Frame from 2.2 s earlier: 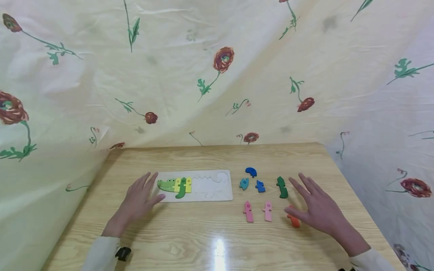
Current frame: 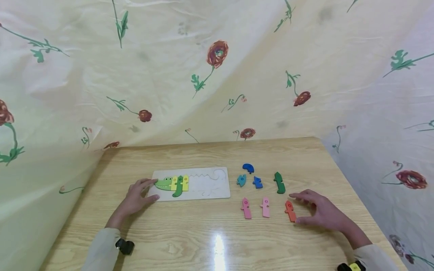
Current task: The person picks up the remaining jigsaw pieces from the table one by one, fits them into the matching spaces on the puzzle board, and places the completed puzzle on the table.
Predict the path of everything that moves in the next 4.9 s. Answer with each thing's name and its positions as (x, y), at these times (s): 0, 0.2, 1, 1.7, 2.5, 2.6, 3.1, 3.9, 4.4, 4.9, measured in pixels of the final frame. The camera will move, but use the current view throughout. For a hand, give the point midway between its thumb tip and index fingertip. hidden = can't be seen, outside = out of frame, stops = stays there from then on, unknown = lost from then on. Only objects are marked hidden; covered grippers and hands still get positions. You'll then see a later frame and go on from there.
orange puzzle piece: (290, 212) (290, 212) (291, 212) (279, 194) (259, 178) (256, 176) (241, 173) (216, 169) (205, 172) (197, 176)
right hand: (299, 208) (297, 210) (296, 212) (285, 195) (266, 179) (263, 177) (248, 173) (222, 170) (210, 172) (203, 177)

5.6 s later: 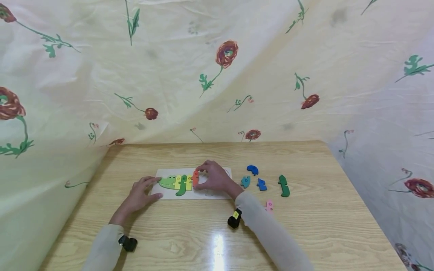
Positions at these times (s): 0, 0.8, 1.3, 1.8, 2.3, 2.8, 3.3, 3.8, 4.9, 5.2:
right hand: (201, 180) (201, 182) (201, 183) (201, 184) (204, 176) (216, 170) (238, 175) (263, 185) (279, 208) (279, 208)

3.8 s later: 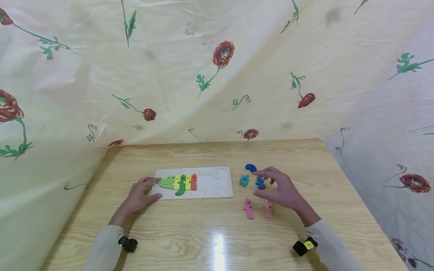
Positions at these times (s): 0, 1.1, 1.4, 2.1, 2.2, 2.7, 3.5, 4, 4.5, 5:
light pink puzzle piece: (268, 209) (268, 209) (268, 209) (268, 207) (268, 207) (269, 207) (269, 200) (264, 192) (255, 184) (243, 177)
right hand: (261, 183) (277, 205) (277, 206) (274, 208) (274, 208) (275, 208) (275, 201) (271, 193) (261, 185) (249, 178)

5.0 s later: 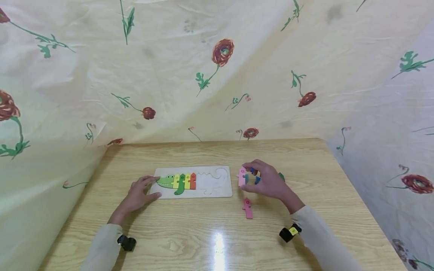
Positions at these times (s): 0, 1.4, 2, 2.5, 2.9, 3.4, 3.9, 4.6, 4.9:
light pink puzzle piece: (242, 177) (210, 172) (204, 176) (201, 178) (200, 179) stops
right hand: (249, 177) (217, 173) (210, 177) (207, 179) stops

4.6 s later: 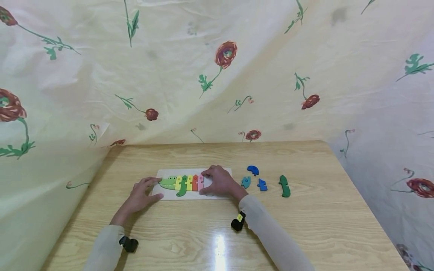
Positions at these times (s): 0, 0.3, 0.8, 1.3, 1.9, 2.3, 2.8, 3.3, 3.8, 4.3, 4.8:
right hand: (207, 183) (207, 183) (217, 173) (239, 177) (256, 192) (258, 202) (258, 209) (258, 211) (257, 212) (258, 211) (256, 206)

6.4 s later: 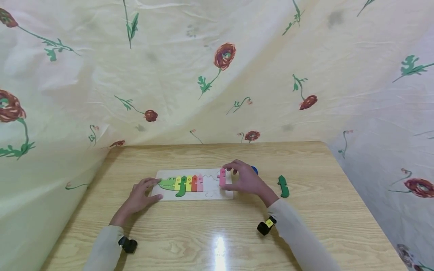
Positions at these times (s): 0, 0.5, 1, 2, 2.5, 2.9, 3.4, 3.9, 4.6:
dark pink puzzle piece: (222, 178) (214, 176) (209, 179) (206, 182) stops
right hand: (229, 178) (220, 177) (215, 180) (212, 183) (212, 183) (212, 184) (212, 183) (212, 184) (228, 171)

